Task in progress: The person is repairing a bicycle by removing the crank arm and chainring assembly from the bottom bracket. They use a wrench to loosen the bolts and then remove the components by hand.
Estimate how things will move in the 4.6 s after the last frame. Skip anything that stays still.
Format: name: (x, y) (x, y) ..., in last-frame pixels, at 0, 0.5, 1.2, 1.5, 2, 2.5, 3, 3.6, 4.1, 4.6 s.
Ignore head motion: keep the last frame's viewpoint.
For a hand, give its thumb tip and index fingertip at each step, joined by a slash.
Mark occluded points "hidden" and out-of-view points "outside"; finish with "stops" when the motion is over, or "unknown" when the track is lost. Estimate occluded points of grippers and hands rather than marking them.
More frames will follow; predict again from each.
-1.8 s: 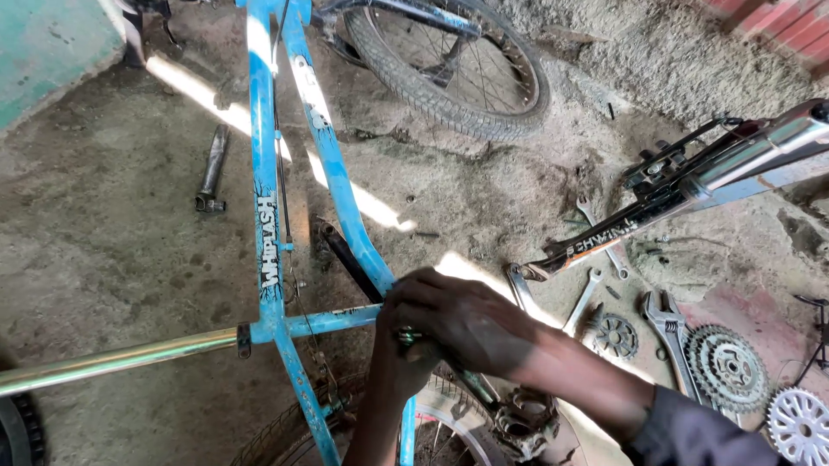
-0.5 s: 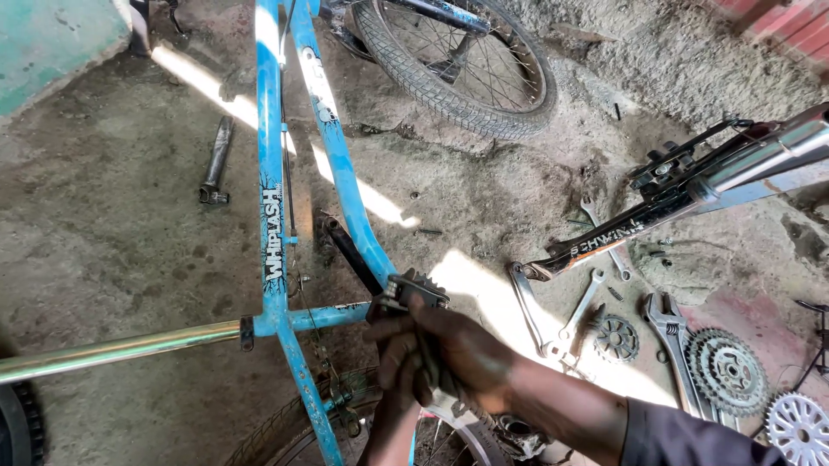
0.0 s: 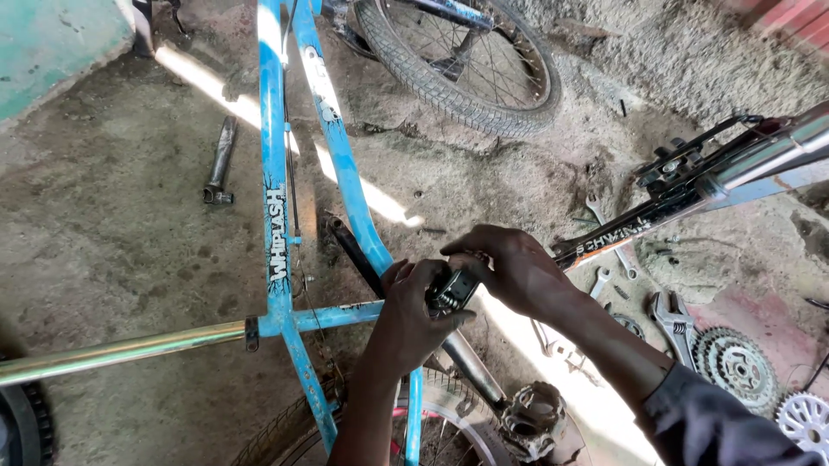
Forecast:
left hand: (474, 313)/(453, 270) (468, 341)/(428, 271) (462, 338)/(436, 334) (462, 341)/(438, 343) (397, 327)/(388, 314) (398, 316)/(392, 312) (479, 355)/(389, 306) (466, 364)/(400, 325) (440, 375)/(398, 328) (467, 352)/(392, 326)
right hand: (450, 261)/(451, 256) (461, 341)/(454, 261) (450, 321)/(440, 268) (444, 325)/(464, 290) (442, 329)/(464, 287) (442, 321)/(439, 295) (453, 323)/(437, 272) (435, 312)/(451, 280) (471, 279)/(440, 279) (439, 302)/(449, 279)

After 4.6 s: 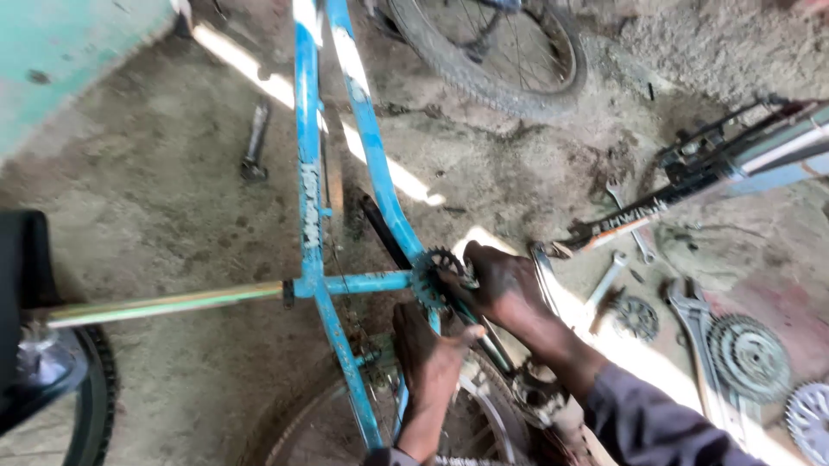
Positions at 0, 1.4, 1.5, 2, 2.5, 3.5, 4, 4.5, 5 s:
folding hex key multi-tool: (466, 274) (484, 308) (484, 309) (483, 311) (484, 310) (536, 340) (515, 330) (524, 323) (524, 324)
left hand: (485, 325)/(414, 298) (414, 294)/(414, 300) (413, 294)/(414, 300) (415, 290)/(418, 303) (413, 294)/(414, 301) (416, 301)/(418, 311) (417, 314)/(407, 310) (410, 273)/(407, 286) (412, 275)/(409, 287)
right hand: (459, 276)/(470, 255) (499, 285)/(474, 285) (496, 287)/(472, 285) (507, 293)/(473, 281) (488, 309)/(470, 290) (527, 317)/(515, 337) (531, 310)/(518, 322) (516, 314)/(520, 331) (508, 315)/(512, 330)

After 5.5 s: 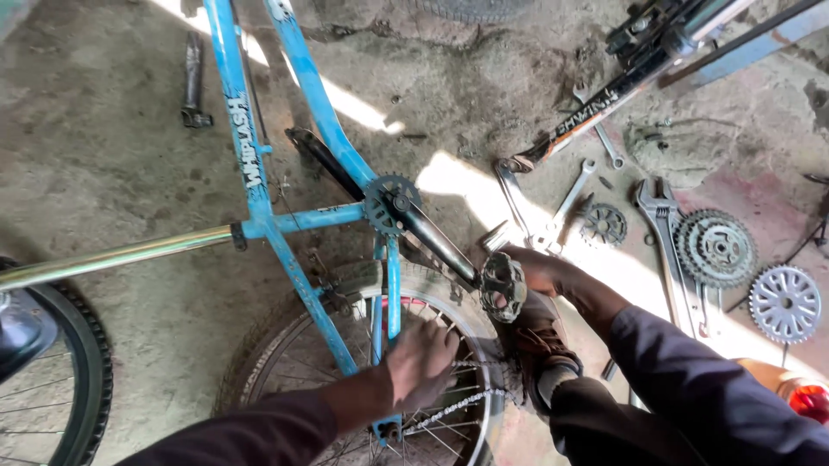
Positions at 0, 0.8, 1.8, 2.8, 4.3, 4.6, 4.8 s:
bicycle chain: (460, 388) (428, 286) (429, 309) (400, 281) stops
left hand: (445, 339)/(445, 343) (355, 292)/(323, 291) (394, 239)/(387, 235) (352, 187)/(350, 188) (390, 173)/(388, 177) (379, 176)/(379, 171) (374, 172)/(375, 171)
right hand: (489, 256)/(489, 269) (508, 310)/(484, 342) (462, 212)/(465, 224) (384, 177)/(402, 178) (401, 175)/(400, 170) (401, 178)/(398, 171) (395, 176)/(394, 170)

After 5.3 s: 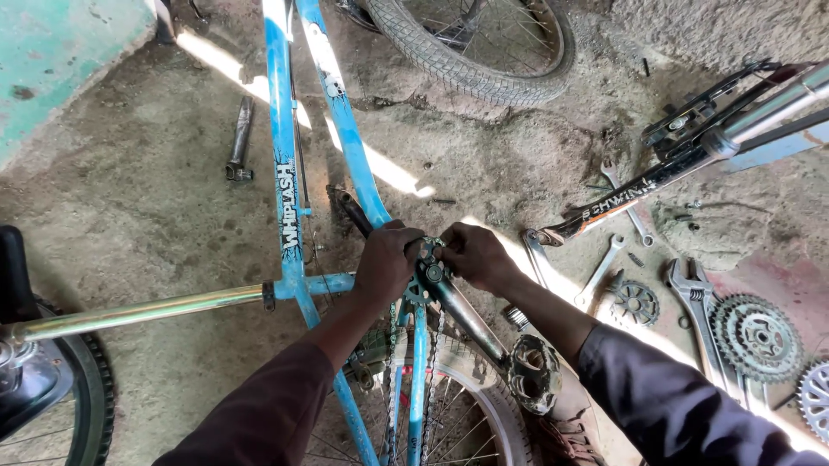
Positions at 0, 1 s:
left hand: (420, 237)/(423, 230) (442, 235)/(443, 236)
right hand: (441, 250)/(445, 246) (448, 265)/(450, 269)

